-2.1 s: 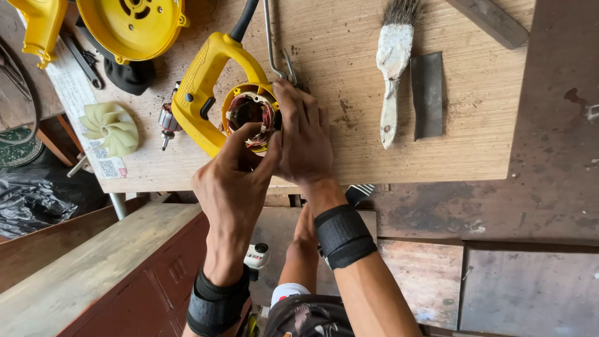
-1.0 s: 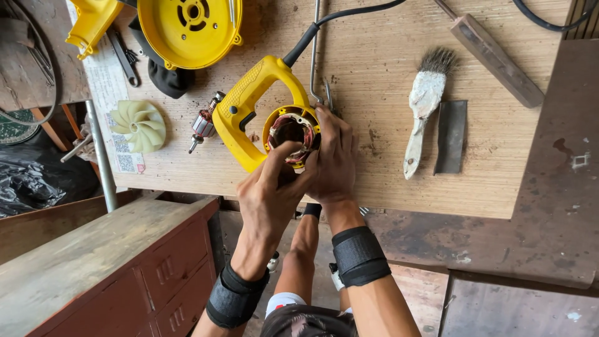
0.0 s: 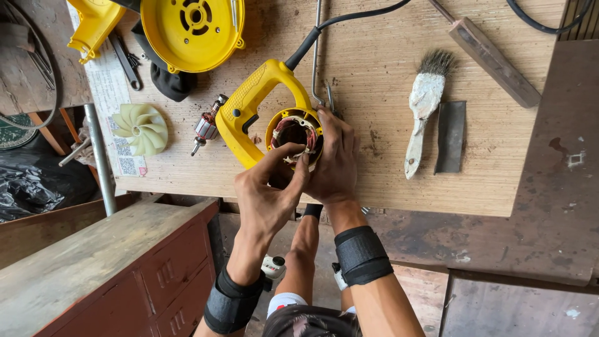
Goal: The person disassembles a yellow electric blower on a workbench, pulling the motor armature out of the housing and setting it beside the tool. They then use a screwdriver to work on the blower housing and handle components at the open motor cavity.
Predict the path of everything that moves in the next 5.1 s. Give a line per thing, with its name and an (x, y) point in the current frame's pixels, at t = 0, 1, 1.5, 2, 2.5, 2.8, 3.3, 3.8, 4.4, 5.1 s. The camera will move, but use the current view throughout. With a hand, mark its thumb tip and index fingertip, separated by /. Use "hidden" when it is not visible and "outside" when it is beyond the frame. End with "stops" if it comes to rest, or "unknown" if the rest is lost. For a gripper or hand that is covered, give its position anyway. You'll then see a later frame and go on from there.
copper-wound motor armature: (208, 126) (208, 126) (208, 126) (208, 126) (208, 126) (202, 127) (192, 141) (253, 165) (279, 149) (283, 147)
left hand: (303, 160)/(299, 144) (312, 160)/(304, 144) (311, 163)/(305, 153) (283, 143)/(271, 129) (281, 149)/(268, 135) (211, 135)/(190, 110) (210, 150)/(187, 126) (258, 190)/(241, 148) (281, 178)/(284, 130) (285, 174)/(292, 132)
right hand: (295, 149)/(323, 113) (295, 145)/(325, 113) (291, 146)/(325, 115) (272, 164)/(324, 112) (276, 166)/(324, 112) (276, 168)/(327, 114) (276, 169)/(328, 116) (275, 175)/(327, 117) (273, 164)/(322, 116) (273, 175)/(319, 118)

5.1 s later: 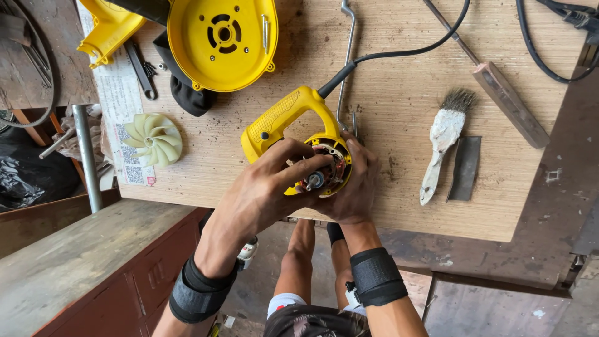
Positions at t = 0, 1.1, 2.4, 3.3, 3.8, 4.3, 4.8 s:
yellow blower motor housing with handle: (301, 140) (301, 141) (298, 138) (309, 150) (308, 148) (307, 142) (307, 140)
left hand: (314, 198)/(327, 159) (311, 189)/(330, 155) (313, 195)/(302, 150) (315, 209)/(321, 161) (324, 205)/(309, 167) (315, 199)/(337, 158) (316, 196)/(330, 157)
right hand: (296, 195)/(348, 143) (292, 194)/(348, 143) (311, 186)/(346, 142) (298, 204)/(348, 158) (307, 199)/(358, 154) (300, 193)/(359, 144) (299, 194)/(355, 142)

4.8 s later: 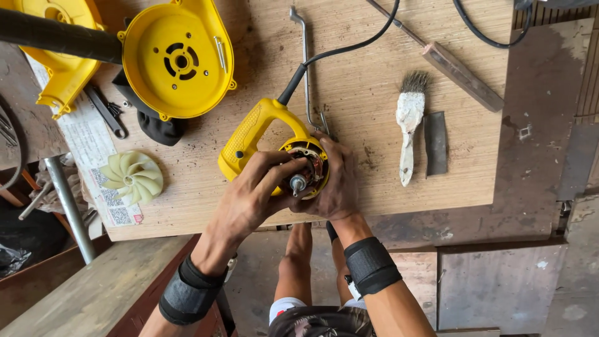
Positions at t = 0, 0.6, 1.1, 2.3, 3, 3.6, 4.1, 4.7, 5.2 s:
yellow blower motor housing with handle: (278, 147) (277, 146) (275, 147) (273, 150) (276, 157) (281, 154) (274, 160) (260, 171) (262, 167)
left hand: (297, 198)/(301, 159) (293, 195)/(296, 155) (292, 195)/(292, 153) (294, 198)/(297, 159) (301, 202)/(305, 164) (300, 201)/(308, 161) (292, 232)/(276, 179) (314, 212)/(254, 173) (307, 203)/(262, 173)
right hand: (282, 200)/(323, 140) (279, 192)/(322, 140) (278, 198)/(320, 141) (278, 195)/(318, 142) (283, 205)/(320, 152) (286, 195)/(326, 146) (299, 215)/(332, 152) (311, 202)/(308, 173) (307, 197)/(307, 171)

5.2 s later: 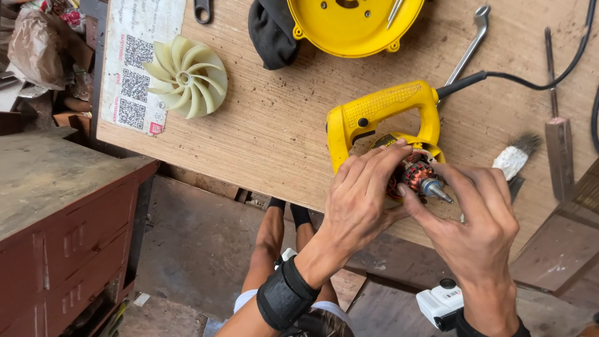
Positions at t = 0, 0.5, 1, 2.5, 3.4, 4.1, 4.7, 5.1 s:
copper-wound motor armature: (419, 177) (499, 215) (480, 194) (451, 179) (444, 177) (445, 181) stops
left hand: (406, 197)/(403, 147) (417, 206)/(409, 150) (410, 209)/(401, 140) (399, 206)/(398, 140) (402, 215)/(409, 143) (404, 210)/(410, 146) (400, 200)/(409, 147) (398, 216)/(406, 196)
right hand: (409, 191)/(438, 167) (486, 234)/(534, 225) (452, 198)/(492, 213) (429, 190)/(466, 190) (423, 192)/(466, 187) (422, 190)/(461, 189) stops

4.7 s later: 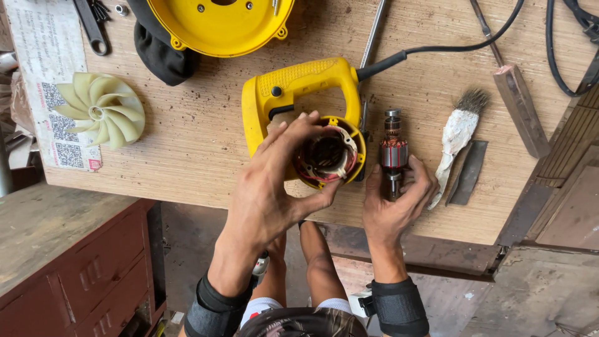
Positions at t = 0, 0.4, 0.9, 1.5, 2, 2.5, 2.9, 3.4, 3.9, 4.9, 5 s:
yellow blower motor housing with handle: (306, 122) (310, 128) (309, 136) (315, 138) (318, 137) (315, 136) (322, 133) (329, 131) (325, 130) (319, 138) (318, 136)
copper-wound motor armature: (394, 153) (396, 153) (398, 155) (412, 153) (407, 153) stops
left hand: (333, 182)/(319, 126) (338, 199)/(338, 177) (343, 197)/(331, 166) (353, 202)/(345, 170) (352, 199)/(349, 178) (356, 200)/(346, 179) (361, 199)/(348, 184) (362, 193)/(355, 182) (359, 200)/(362, 179) (356, 202)/(356, 184) (354, 203)/(354, 185)
right hand: (377, 167)/(412, 159) (379, 166)/(414, 158) (378, 167)/(416, 161) (378, 176)/(418, 166) (373, 171)/(412, 165) (385, 169)/(421, 160) (384, 200)/(391, 192) (368, 196)/(377, 187) (367, 192)/(375, 186) (368, 199)/(373, 186) (375, 193)/(376, 180)

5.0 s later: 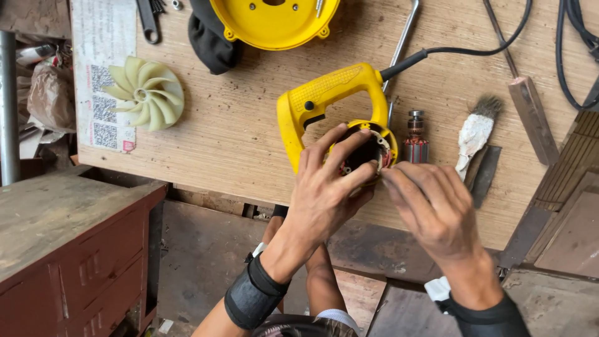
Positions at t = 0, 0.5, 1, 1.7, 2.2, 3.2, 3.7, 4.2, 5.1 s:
yellow blower motor housing with handle: (340, 124) (339, 132) (340, 130) (339, 130) (339, 133) (336, 137) (356, 126) stops
left hand: (369, 190)/(372, 170) (372, 190)/(369, 171) (376, 184)/(369, 173) (378, 186)/(369, 175) (376, 185)/(367, 172) (377, 190)/(369, 177) (392, 185)/(378, 173) (386, 179)/(389, 160) (388, 177)/(390, 160)

